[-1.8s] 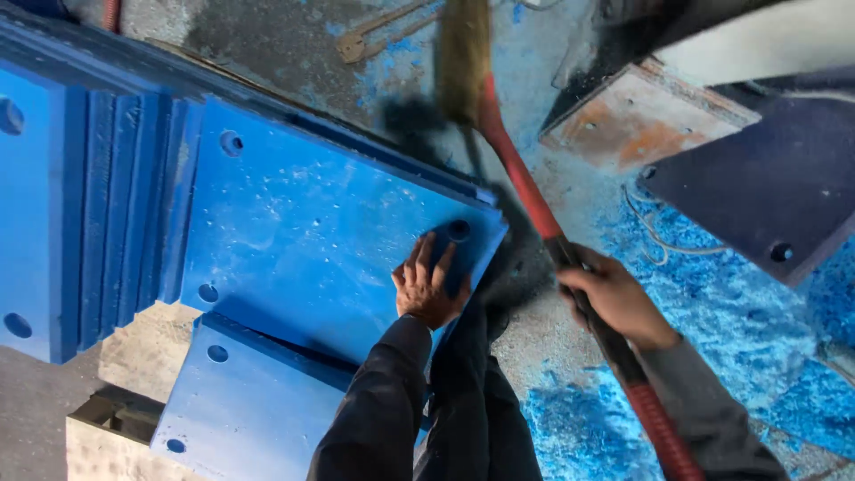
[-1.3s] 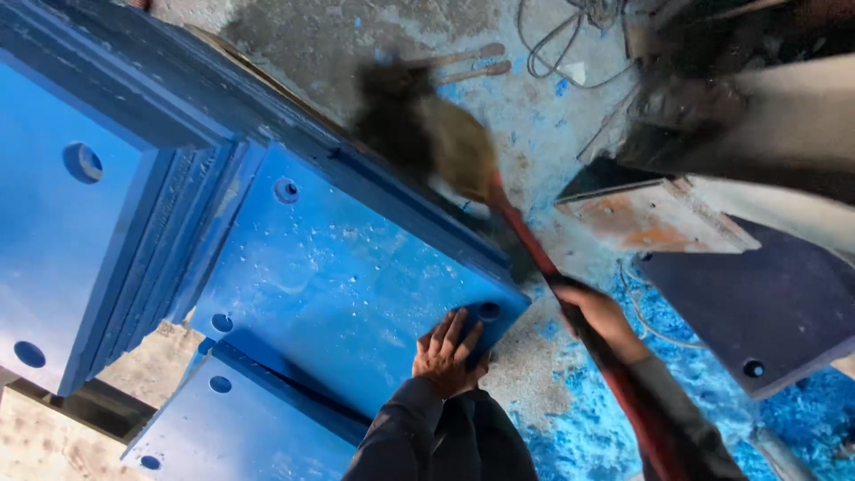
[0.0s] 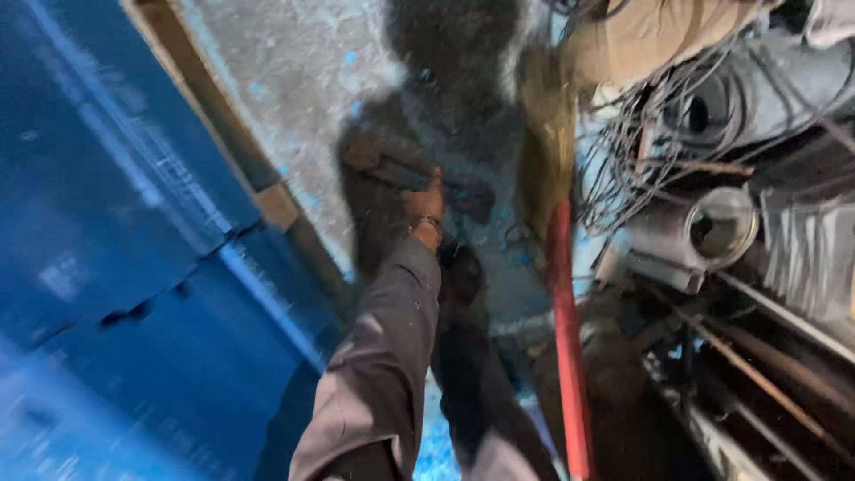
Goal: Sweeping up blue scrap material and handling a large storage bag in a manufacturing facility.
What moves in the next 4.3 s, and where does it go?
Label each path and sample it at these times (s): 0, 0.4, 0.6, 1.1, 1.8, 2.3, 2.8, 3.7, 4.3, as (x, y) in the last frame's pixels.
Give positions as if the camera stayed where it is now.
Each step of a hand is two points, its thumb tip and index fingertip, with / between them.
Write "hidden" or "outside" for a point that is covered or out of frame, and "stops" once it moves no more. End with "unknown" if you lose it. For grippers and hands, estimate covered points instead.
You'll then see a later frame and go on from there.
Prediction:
red-handled grass broom: hidden hidden (595, 107) (498, 17) outside outside outside outside (601, 480)
rusty long-handled metal pliers: (412, 174) (413, 206) (413, 277) (114, 260) (235, 301) (411, 455) outside (698, 444) (732, 468)
left hand: (435, 167)/(409, 179) (433, 203)/(393, 224) (415, 265)/(394, 279) (195, 267)/(204, 262) (277, 307)/(300, 310) (407, 393)/(436, 391) (619, 429)/(664, 424) (695, 428)/(728, 408) (707, 444)/(743, 433)

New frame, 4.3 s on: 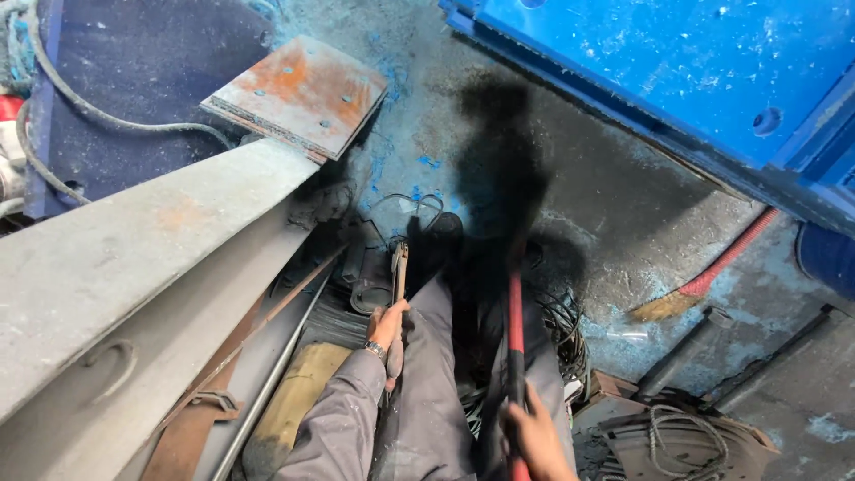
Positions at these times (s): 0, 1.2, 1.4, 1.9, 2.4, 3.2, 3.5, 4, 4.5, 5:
red-handled grass broom: (516, 314) (470, 250) (497, 192) (499, 155) (559, 199) (506, 308) (479, 280) (512, 221) (562, 248) (486, 144)
rusty long-handled metal pliers: (397, 311) (450, 325) (479, 332) (532, 344) (561, 356) (586, 365) (585, 363) (574, 352) (321, 360) hidden
left hand: (404, 303)/(400, 317) (456, 323)/(461, 332) (481, 332)/(487, 321) (532, 336)/(545, 344) (559, 350)/(571, 358) (591, 367)/(594, 359) (593, 367)/(590, 355) (569, 343)/(567, 334) (325, 378)/(338, 351) (482, 348)/(489, 336)
right hand: (504, 402)/(515, 376) (577, 324)/(554, 276) (552, 265)/(542, 242) (558, 209)/(547, 169) (630, 237)/(613, 215) (586, 361)/(567, 332) (547, 319)/(536, 304) (580, 264)/(566, 247) (691, 310)/(671, 273) (528, 192)/(523, 163)

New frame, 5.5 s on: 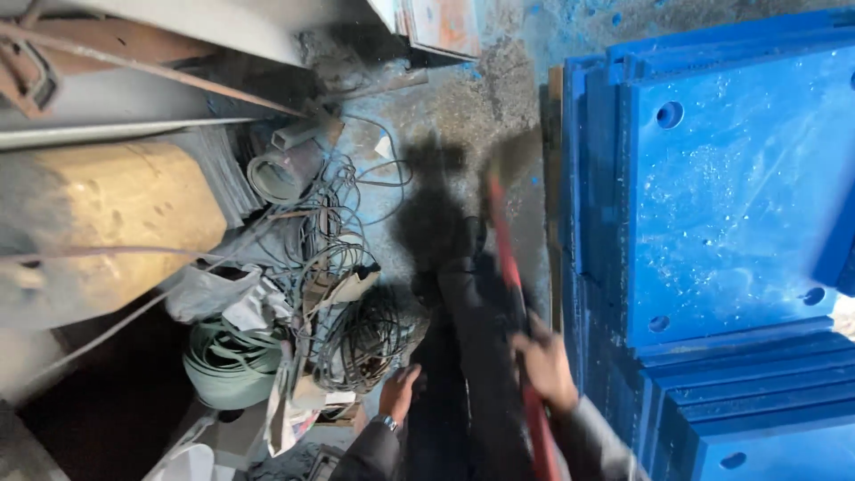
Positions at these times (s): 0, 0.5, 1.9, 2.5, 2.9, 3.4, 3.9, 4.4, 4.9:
red-handled grass broom: (509, 267) (546, 127) outside outside outside hidden hidden hidden hidden
left hand: (413, 375)/(419, 367) (406, 304)/(410, 307) (485, 33)/(484, 56) (507, 6)/(502, 37) outside outside outside outside outside
right hand: (513, 344)/(513, 330) (541, 188)/(542, 173) outside outside outside unknown

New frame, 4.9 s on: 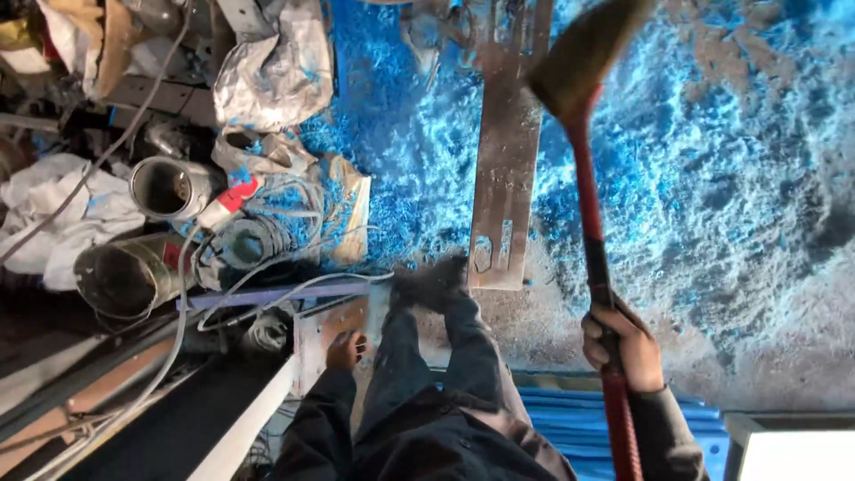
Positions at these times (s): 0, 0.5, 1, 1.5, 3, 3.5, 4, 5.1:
red-handled grass broom: (590, 214) (509, 250) (430, 251) (419, 237) hidden (468, 245) (438, 237) (448, 217)
left hand: (356, 330)/(361, 331) (407, 315)/(411, 318) (367, 339)/(371, 339) (342, 329)/(347, 331) (474, 65)/(464, 59) (502, 113)/(508, 102) (396, 223)/(394, 222) (452, 232)/(448, 207)
right hand: (598, 309)/(592, 307) (555, 342)/(545, 327) (451, 297)/(450, 304) (432, 268)/(428, 279) unknown

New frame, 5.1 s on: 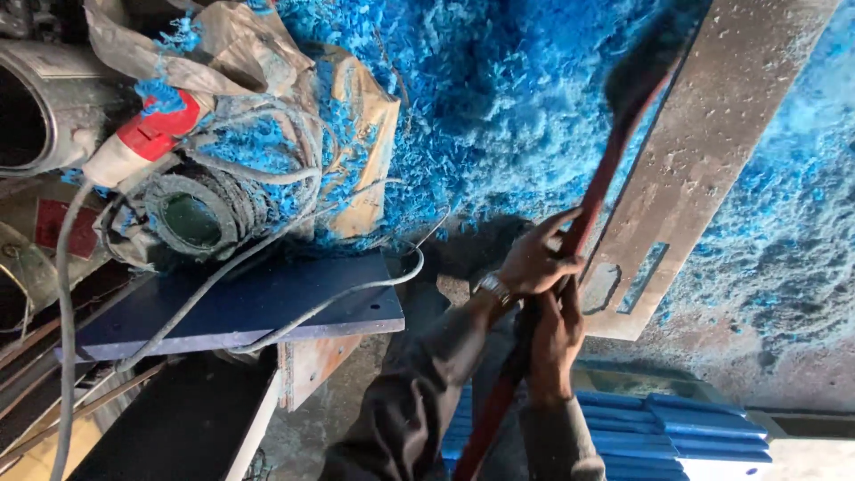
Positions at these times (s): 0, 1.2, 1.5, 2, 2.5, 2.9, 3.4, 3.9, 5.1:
red-handled grass broom: (581, 234) (466, 189) (553, 186) (451, 197) (654, 219) (500, 247) (554, 281) (557, 317) (520, 349)
left hand: (584, 266)/(577, 207) (472, 219)/(450, 189) (556, 200)/(554, 186) (461, 203)/(443, 181) (598, 244)/(598, 248) (496, 272)/(487, 245) (556, 293)/(554, 279) (472, 258)/(452, 241) (388, 350)/(385, 338)
right hand: (545, 285)/(556, 263) (461, 269)/(470, 239) (524, 237)/(519, 231) (454, 258)/(453, 239) (549, 257)/(575, 246) (482, 328)/(487, 301) (529, 351)/(532, 334) (538, 388)/(547, 366) (526, 418)/(526, 396)

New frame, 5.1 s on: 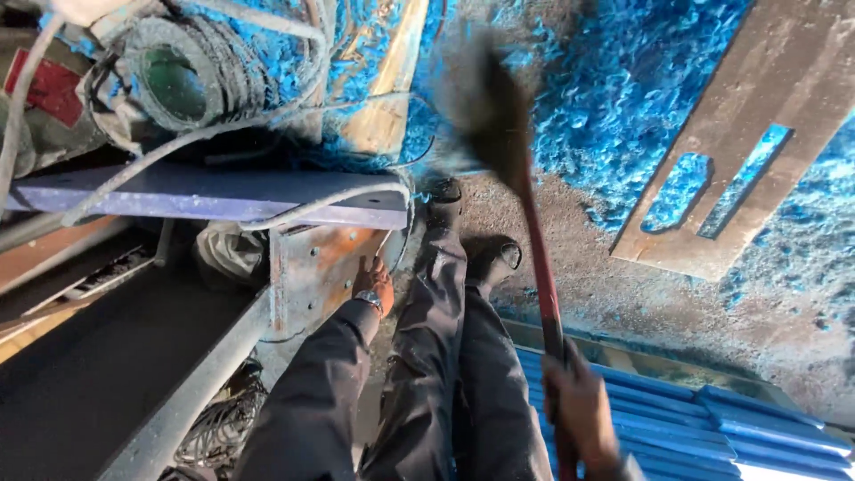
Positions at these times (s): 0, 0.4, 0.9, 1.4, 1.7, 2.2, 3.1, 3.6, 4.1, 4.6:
red-handled grass broom: (544, 281) (464, 226) (488, 219) (555, 280) (490, 296) (569, 296) (507, 289) (523, 289) (462, 308) (464, 281)
grey cable with thin wire end: (361, 191) (351, 188) (351, 198) (355, 185) (362, 190) (367, 189) (346, 226) (337, 252) (342, 273) (341, 278)
left hand: (389, 284)/(388, 272) (396, 291)/(394, 279) (401, 293)/(404, 278) (410, 294)/(408, 278) (403, 284)/(397, 273) (453, 196)/(452, 180) (406, 240)/(410, 224) (382, 237)/(379, 230) (371, 234)/(373, 226) (361, 237)/(370, 230)
right hand: (543, 363)/(547, 341) (508, 329)/(494, 319) (493, 304)/(489, 285) (545, 344)/(541, 341) (532, 377)/(530, 375) (568, 392)/(569, 376) (519, 359)/(521, 348) (537, 377)/(536, 376) (493, 391)/(497, 387) (493, 342)/(498, 339)

